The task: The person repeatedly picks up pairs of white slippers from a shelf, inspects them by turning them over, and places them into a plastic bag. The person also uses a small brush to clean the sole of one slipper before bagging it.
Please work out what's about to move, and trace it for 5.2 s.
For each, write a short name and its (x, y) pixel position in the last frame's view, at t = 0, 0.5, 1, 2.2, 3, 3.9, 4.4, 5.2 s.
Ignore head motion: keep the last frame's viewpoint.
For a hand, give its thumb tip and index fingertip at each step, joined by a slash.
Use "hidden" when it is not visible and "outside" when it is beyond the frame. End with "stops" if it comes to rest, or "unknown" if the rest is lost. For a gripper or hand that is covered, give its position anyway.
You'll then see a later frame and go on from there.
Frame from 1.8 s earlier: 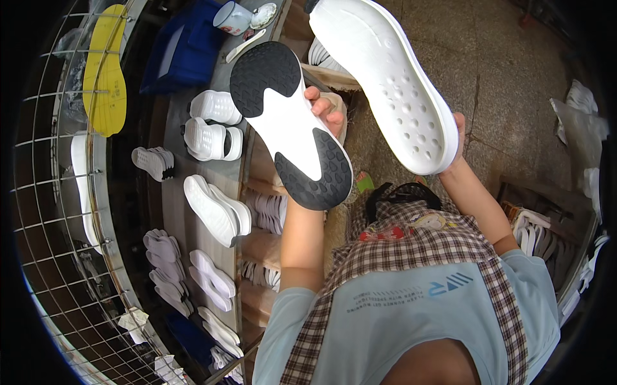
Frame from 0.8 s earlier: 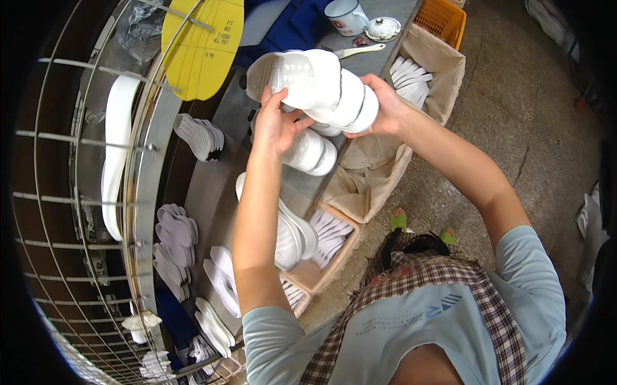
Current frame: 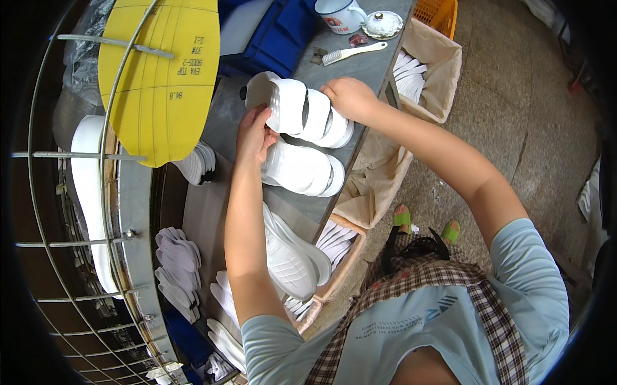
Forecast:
stack of white soles with black tread: (197, 164) (197, 164) (190, 157) (402, 361) (353, 341) (361, 345) (357, 344) (365, 337)
left hand: (267, 106)/(271, 103) (190, 190)/(191, 193) (192, 169)/(202, 170) (340, 325)/(338, 290) (332, 293)/(344, 270) (340, 296)/(352, 270) (340, 297)/(353, 271) (348, 298)/(361, 270)
right hand: (322, 89)/(330, 97) (391, 120)/(389, 132) (415, 212)/(412, 214) (411, 348)/(419, 283) (383, 375)/(414, 312) (386, 381)/(421, 325) (385, 381)/(419, 329) (393, 382)/(426, 321)

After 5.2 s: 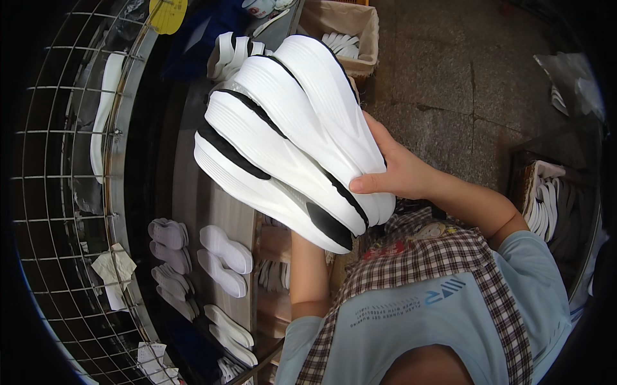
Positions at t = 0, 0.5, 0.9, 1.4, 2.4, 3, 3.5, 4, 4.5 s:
stack of white soles with black tread: (294, 144) (291, 151) (292, 151) (292, 153) (238, 211) (212, 182) (190, 212) (249, 248) (250, 265)
left hand: (294, 161)/(305, 143) (291, 169)/(301, 149) (289, 173)/(299, 153) (287, 177)/(297, 155) (237, 226)/(245, 191) (205, 184)/(213, 175) (183, 210)/(189, 206) (254, 245)/(260, 227) (248, 258)/(254, 240)
right hand: (351, 189)/(349, 109) (359, 206)/(357, 118) (364, 216)/(362, 122) (364, 218)/(363, 124) (361, 139)/(332, 152) (365, 135)/(335, 149) (351, 152)/(325, 152) (264, 239)/(247, 216) (394, 229)/(394, 230)

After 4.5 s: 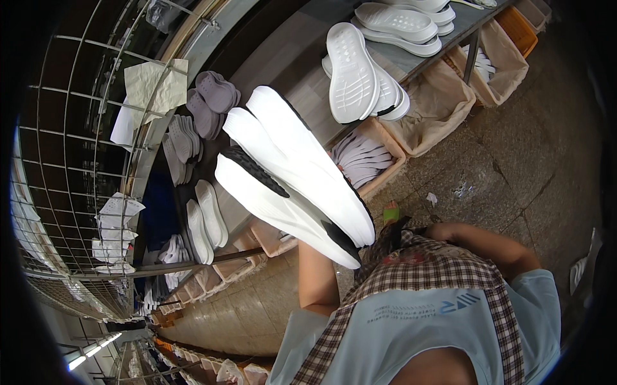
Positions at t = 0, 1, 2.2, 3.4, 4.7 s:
stack of white soles with black tread: (294, 178) (303, 164) (330, 146) (304, 153) (447, 145)
left hand: (301, 170)/(315, 157) (292, 166)/(306, 152) (306, 136)/(320, 125) (309, 150)/(327, 135) (422, 109)/(448, 120)
right hand: (421, 241)/(418, 241) (433, 232)/(431, 229) (358, 36)/(367, 41) (418, 247)/(416, 243) (497, 125)/(470, 120)

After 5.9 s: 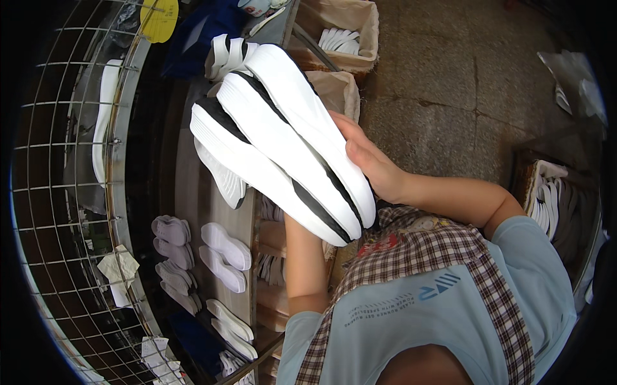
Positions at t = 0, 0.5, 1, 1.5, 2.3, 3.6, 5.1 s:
stack of white soles with black tread: (284, 146) (286, 146) (289, 146) (289, 136) (324, 154) (306, 156) (293, 160)
left hand: (277, 138)/(293, 119) (289, 138)/(307, 123) (294, 138)/(313, 123) (282, 151)/(280, 131) (294, 150)/(307, 128) (296, 156)/(314, 142) (288, 148)/(298, 132)
right hand: (345, 144)/(321, 118) (352, 141)/(322, 115) (347, 135)/(321, 117) (339, 176)/(328, 115) (359, 127)/(332, 108) (376, 165)/(340, 124) (379, 194)/(349, 149)

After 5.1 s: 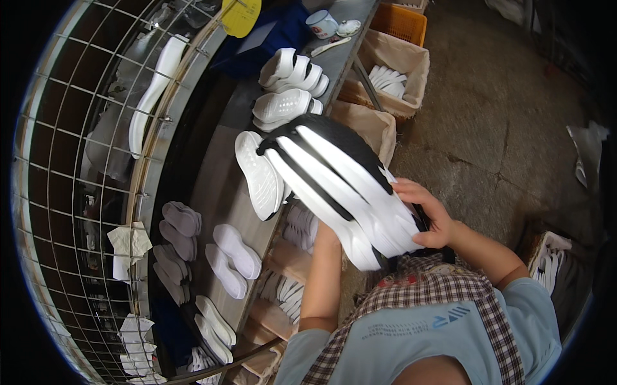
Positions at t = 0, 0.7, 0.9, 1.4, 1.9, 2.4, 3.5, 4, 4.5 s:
stack of white soles with black tread: (339, 191) (341, 178) (359, 172) (357, 173) (368, 170) (370, 165) (261, 92) (274, 58) (274, 58)
white sole with black tread: hidden hidden hidden (445, 135) (398, 153) (412, 146) (426, 79) (378, 37) (327, 51)
left hand: (334, 178)/(345, 164) (318, 183)/(345, 159) (334, 183)/(353, 162) (323, 179)/(360, 157) (346, 169)/(368, 155) (343, 162)/(367, 152) (241, 113)/(252, 110) (241, 120)/(242, 123) (345, 46)/(320, 60)
right hand: (411, 240)/(396, 194) (419, 181)/(392, 156) (390, 240)/(389, 174) (489, 168)/(450, 143) (454, 186)/(415, 169) (473, 178)/(433, 166) (459, 108)/(449, 97) (417, 53)/(404, 48) (361, 41)/(349, 37)

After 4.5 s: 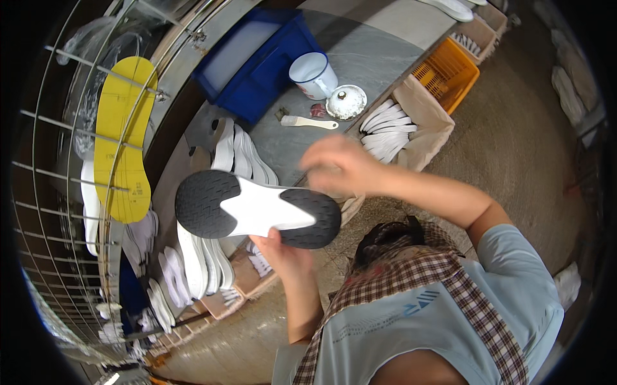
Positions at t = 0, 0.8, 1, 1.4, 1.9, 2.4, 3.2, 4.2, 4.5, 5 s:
white sole with black tread: (258, 209) (235, 242) (236, 245) (231, 239) (237, 231) (237, 237) (235, 245) (218, 277) (187, 265) (192, 179)
small white brush: (308, 122) (311, 55) (305, 57) (289, 64) (289, 180) (283, 185) (282, 194) (288, 122) (303, 122) (293, 127)
left hand: (274, 229)/(253, 205) (249, 249)/(228, 239) (251, 254)/(231, 241) (258, 234)/(229, 231) (273, 219)/(242, 222) (275, 225)/(238, 232) (272, 234)/(238, 241) (226, 278)/(210, 274) (177, 260)/(172, 254) (194, 166)/(193, 165)
right hand: (319, 192)/(309, 173) (319, 45)/(318, 43) (314, 66)/(312, 63) (306, 60)/(304, 57) (318, 175)/(303, 167) (317, 179)/(302, 171) (314, 188)/(302, 184) (302, 135)/(294, 133) (307, 129)/(304, 120) (321, 221)/(316, 221)

